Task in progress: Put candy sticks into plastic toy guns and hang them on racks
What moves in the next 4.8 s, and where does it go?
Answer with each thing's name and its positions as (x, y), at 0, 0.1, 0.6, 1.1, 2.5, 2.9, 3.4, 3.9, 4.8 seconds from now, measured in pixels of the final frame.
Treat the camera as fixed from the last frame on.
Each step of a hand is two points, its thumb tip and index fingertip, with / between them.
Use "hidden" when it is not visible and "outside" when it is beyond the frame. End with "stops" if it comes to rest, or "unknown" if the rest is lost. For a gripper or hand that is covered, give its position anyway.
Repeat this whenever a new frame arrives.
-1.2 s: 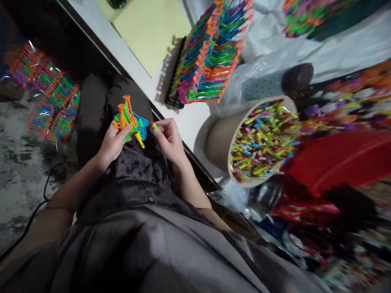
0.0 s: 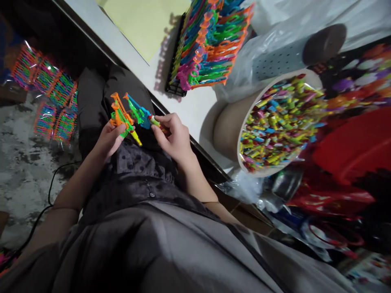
bunch of colorful plastic toy guns: (126, 116) (127, 114) (130, 116) (131, 117) (132, 118) (135, 119) (133, 121) (143, 122) (140, 128)
left hand: (127, 126)/(128, 119) (127, 125)/(131, 120) (132, 126)/(138, 119) (133, 128)/(133, 122) (133, 130)/(132, 121) (141, 132)/(136, 126) (137, 137)/(131, 125) (142, 142)/(140, 127) (139, 149)/(139, 129)

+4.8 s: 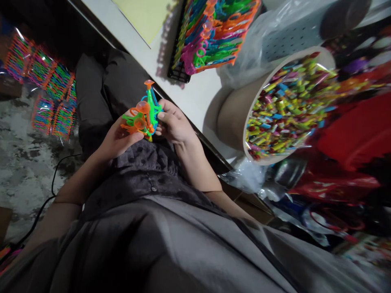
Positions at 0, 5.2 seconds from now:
bunch of colorful plastic toy guns: (142, 116) (156, 117)
left hand: (141, 137)/(141, 117) (150, 135)/(148, 130)
right hand: (157, 110)/(155, 117) (195, 81)/(181, 78)

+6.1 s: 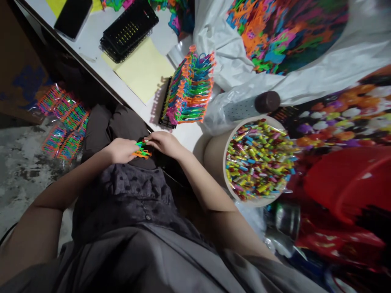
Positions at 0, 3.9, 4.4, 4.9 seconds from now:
bunch of colorful plastic toy guns: (142, 150) (152, 73) (152, 73) (151, 69)

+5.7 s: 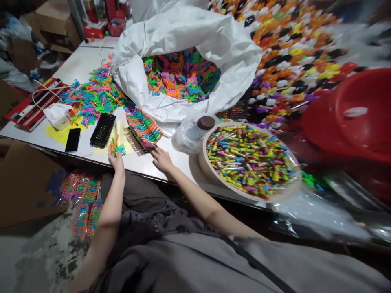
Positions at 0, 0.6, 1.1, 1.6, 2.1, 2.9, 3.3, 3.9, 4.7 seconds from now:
bunch of colorful plastic toy guns: (118, 149) (109, 153) (104, 157) (123, 150) (137, 158) (137, 158) (141, 156) (139, 155) hidden
green and blue toy guns: hidden (133, 152) (158, 168) (160, 173) (166, 148) (159, 143) (159, 148) hidden hidden
right hand: (155, 158)/(150, 150) (131, 163)/(127, 155) (156, 181)/(151, 173) (163, 163)/(159, 162) (163, 147)/(161, 145) (156, 147)/(156, 144) (155, 149)/(158, 147) (151, 155)/(153, 155) (150, 155)/(154, 156)

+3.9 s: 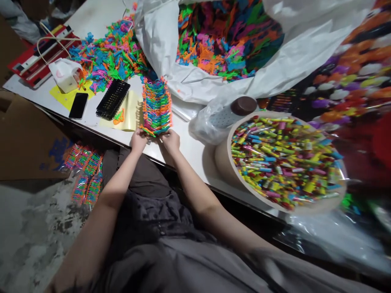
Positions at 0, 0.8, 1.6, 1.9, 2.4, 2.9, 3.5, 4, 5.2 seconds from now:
black rack filled with toy guns: (156, 108) (158, 106) (157, 106) (156, 107) (157, 108) (162, 118) (164, 117) (163, 119) (169, 123)
left hand: (147, 137)/(145, 134) (146, 136)/(145, 133) (149, 134)/(146, 131) (148, 133)/(146, 132) (149, 134)/(146, 132) (162, 143)/(160, 140) (161, 142)/(158, 141) (164, 142)/(160, 142) (150, 135)/(153, 142)
right hand: (160, 135)/(161, 136) (159, 135)/(163, 137) (161, 133)/(163, 134) (160, 134)/(163, 135) (160, 134)/(161, 136) (162, 144)/(161, 142) (161, 144)/(159, 146) (164, 145)/(161, 145) (170, 147)/(169, 150)

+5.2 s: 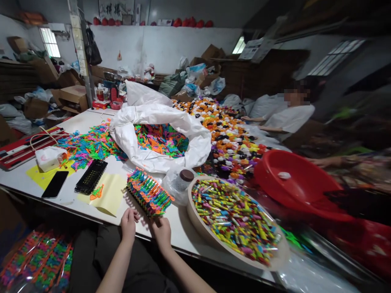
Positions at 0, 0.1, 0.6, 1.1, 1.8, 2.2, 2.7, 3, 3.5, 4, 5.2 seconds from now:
black rack filled with toy guns: (147, 194) (147, 193) (148, 192) (139, 191) (141, 193) (140, 196) (138, 196) (135, 198) stops
clear plastic bag: hidden hidden hidden hidden hidden hidden hidden hidden (150, 180) (150, 163) (122, 275)
left hand: (133, 207)/(136, 214) (133, 207)/(136, 214) (137, 207)/(138, 213) (127, 220)/(127, 211) (144, 225)/(132, 216) (143, 224)/(131, 218) (141, 224)/(129, 216) (126, 239)/(109, 226) (107, 280)/(100, 265) (98, 256)/(98, 246) (111, 292)/(126, 271)
right hand: (153, 218)/(153, 222) (153, 218)/(153, 222) (152, 216)/(151, 217) (134, 238)/(128, 229) (148, 221)/(154, 216) (145, 221)/(153, 217) (144, 223)/(150, 216) (154, 198)/(151, 195) (148, 184)/(149, 184) (157, 150)/(158, 152) (129, 286)/(137, 279)

